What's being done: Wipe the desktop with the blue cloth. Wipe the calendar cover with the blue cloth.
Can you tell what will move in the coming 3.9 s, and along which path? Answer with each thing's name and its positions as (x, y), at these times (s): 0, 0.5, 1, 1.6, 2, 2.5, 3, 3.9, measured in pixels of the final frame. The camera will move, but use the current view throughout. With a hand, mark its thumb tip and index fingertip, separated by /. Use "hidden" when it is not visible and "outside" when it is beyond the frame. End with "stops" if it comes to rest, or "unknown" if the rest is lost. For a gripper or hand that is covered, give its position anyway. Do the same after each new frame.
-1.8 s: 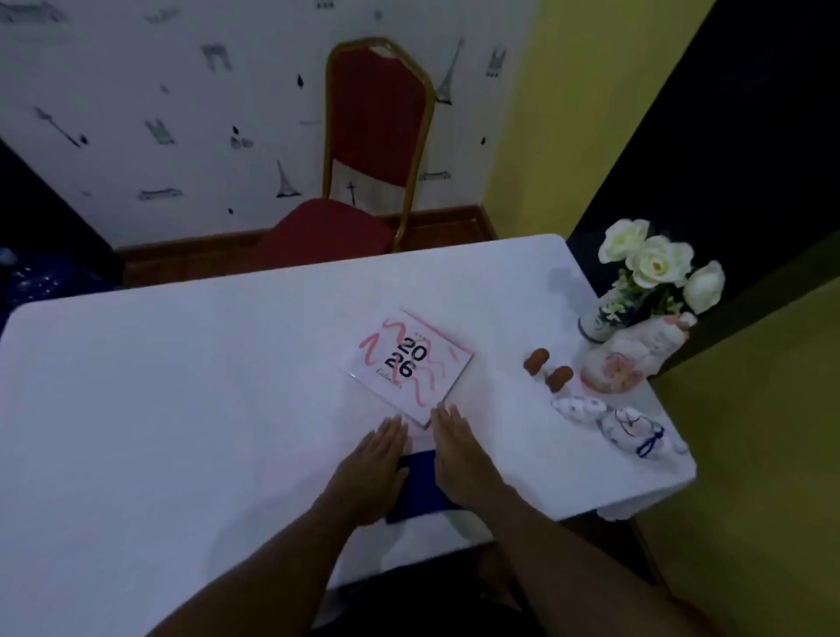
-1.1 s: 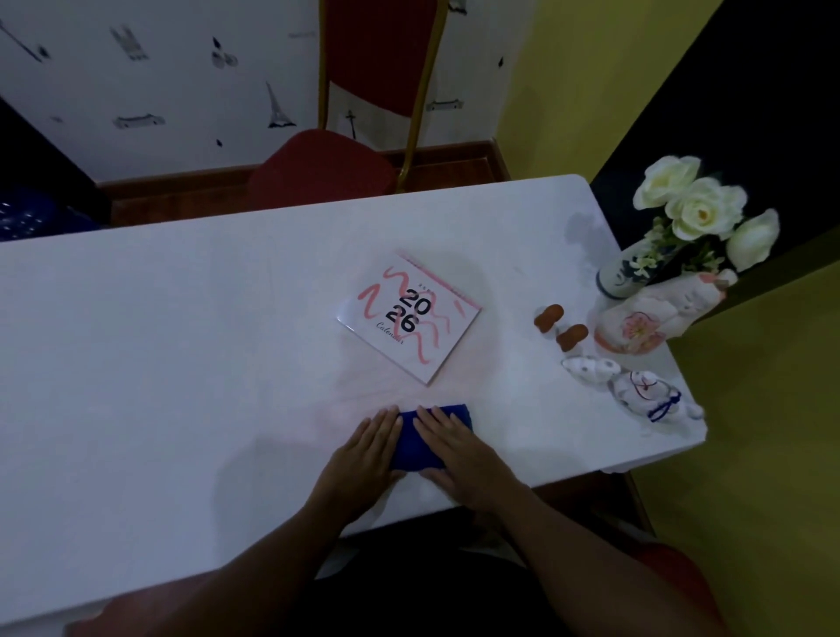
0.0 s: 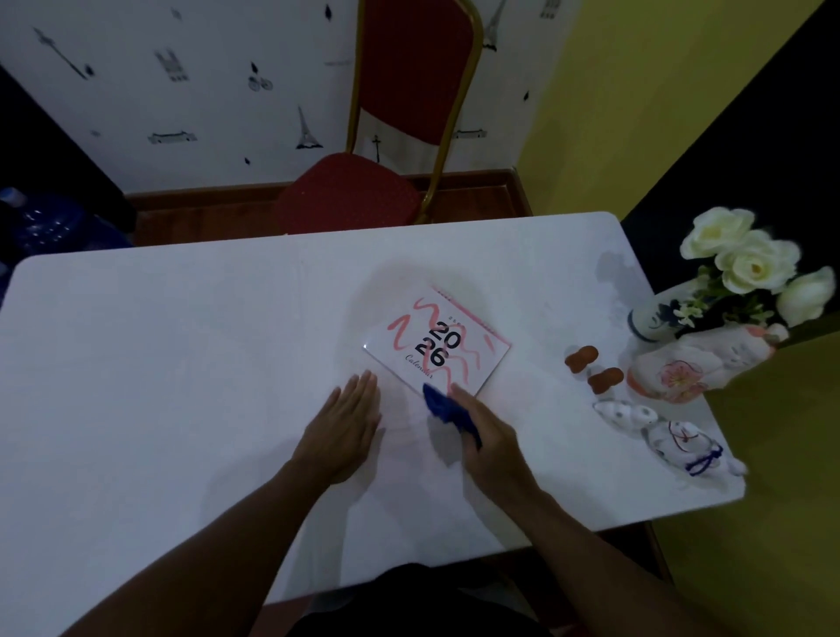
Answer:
folded blue cloth: (451, 414) (447, 309) (428, 324) (441, 373) (426, 341) (457, 338) (463, 368) (470, 349)
left hand: (376, 412)/(372, 377) (380, 371)/(369, 337) stops
right hand: (460, 425)/(455, 388) (442, 316)/(445, 288) (408, 333)/(399, 305) (432, 394)/(405, 372) (413, 359)/(391, 332) (442, 350)/(424, 316) (461, 390)/(429, 357) (452, 375)/(434, 342)

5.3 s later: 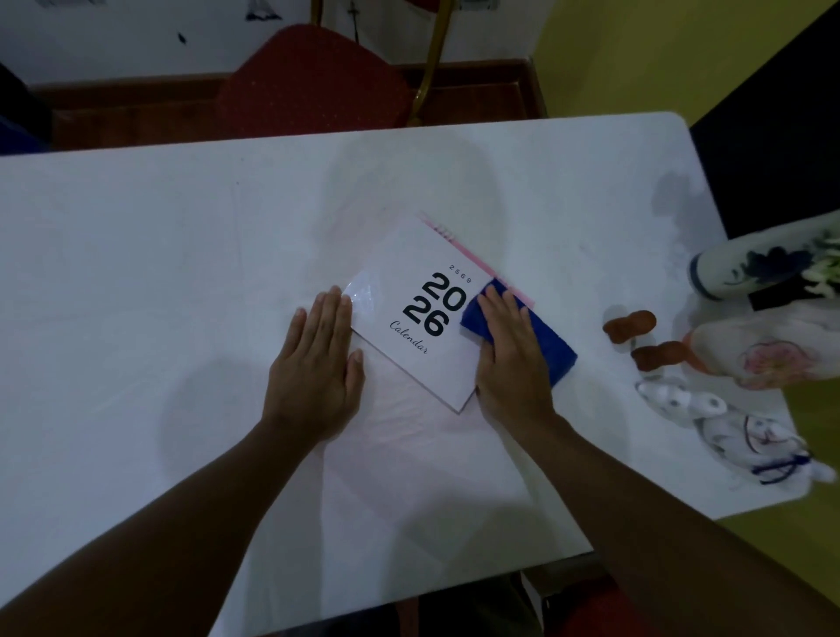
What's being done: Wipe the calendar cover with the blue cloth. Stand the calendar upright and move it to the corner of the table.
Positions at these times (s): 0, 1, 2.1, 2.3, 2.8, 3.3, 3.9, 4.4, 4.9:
folded blue cloth: (520, 334) (513, 325) (504, 346) (458, 283) (431, 369) (412, 393) (456, 475) (451, 486) (461, 486)
left hand: (352, 349)/(336, 297) (353, 350)/(336, 298) (352, 350)/(336, 298) (354, 350)/(338, 298) (359, 350)/(339, 298) (408, 434)/(403, 362) (414, 546)/(420, 459) (414, 496)/(402, 428) (402, 343)/(380, 290)
right hand: (490, 337)/(486, 294) (495, 353)/(475, 295) (491, 360)/(483, 313) (437, 300)/(421, 248) (419, 395)/(378, 359) (426, 415)/(414, 387) (473, 521)/(445, 462) (480, 500)/(460, 445) (490, 378)/(505, 335)

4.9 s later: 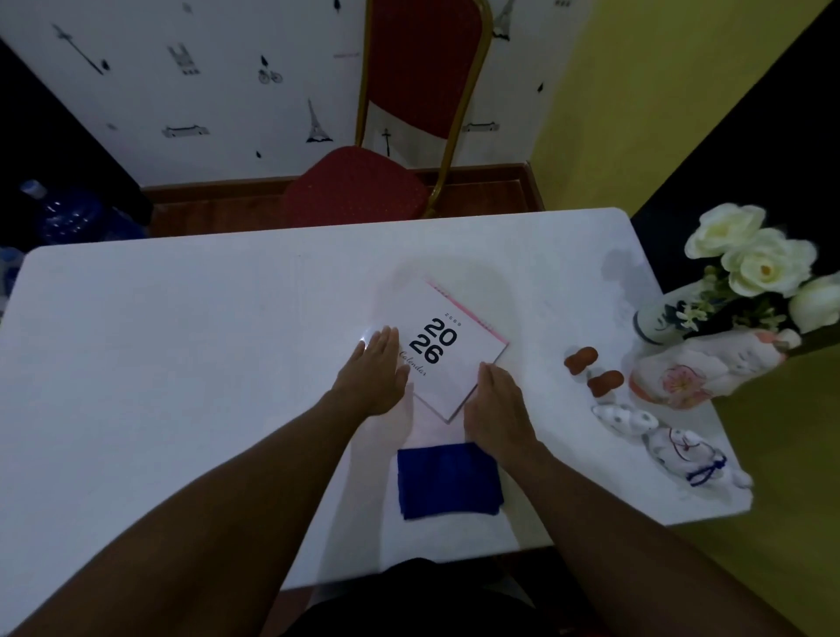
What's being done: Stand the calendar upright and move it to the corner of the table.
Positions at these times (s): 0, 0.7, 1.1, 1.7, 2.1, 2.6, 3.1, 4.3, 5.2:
2026 desk calendar: (437, 345) (443, 345) (435, 343) (443, 313) (444, 326) (445, 332) (446, 331) (446, 331) (502, 298)
left hand: (407, 363)/(393, 327) (390, 327)/(389, 309) (383, 325)/(372, 306) (393, 331)/(384, 298) (388, 345)/(388, 313) (376, 362)/(390, 329) (374, 370)/(386, 328) (367, 370)/(353, 324) (459, 305)/(448, 267)
right hand: (472, 394)/(484, 363) (475, 383)/(488, 352) (485, 369)/(499, 335) (506, 321)/(510, 295) (499, 346)/(495, 320) (515, 377)/(489, 341) (515, 368)/(492, 339) (519, 360)/(518, 321) (559, 335)/(571, 283)

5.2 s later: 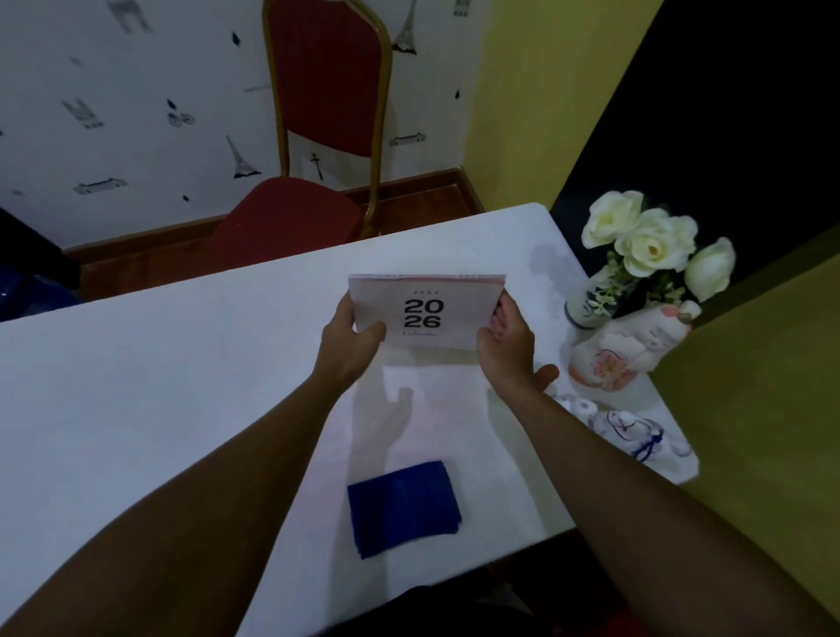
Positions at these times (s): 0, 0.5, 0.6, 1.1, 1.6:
2026 desk calendar: (425, 314) (493, 305) (495, 305) (494, 305) (515, 311)
left hand: (380, 330)/(365, 292) (455, 317)/(443, 278) (459, 318)/(447, 276) (436, 331)/(438, 286) (465, 322)/(471, 280)
right hand: (483, 342)/(487, 288) (543, 337)/(550, 290) (543, 340)/(552, 293) (541, 347)/(545, 305) (558, 363)/(564, 322)

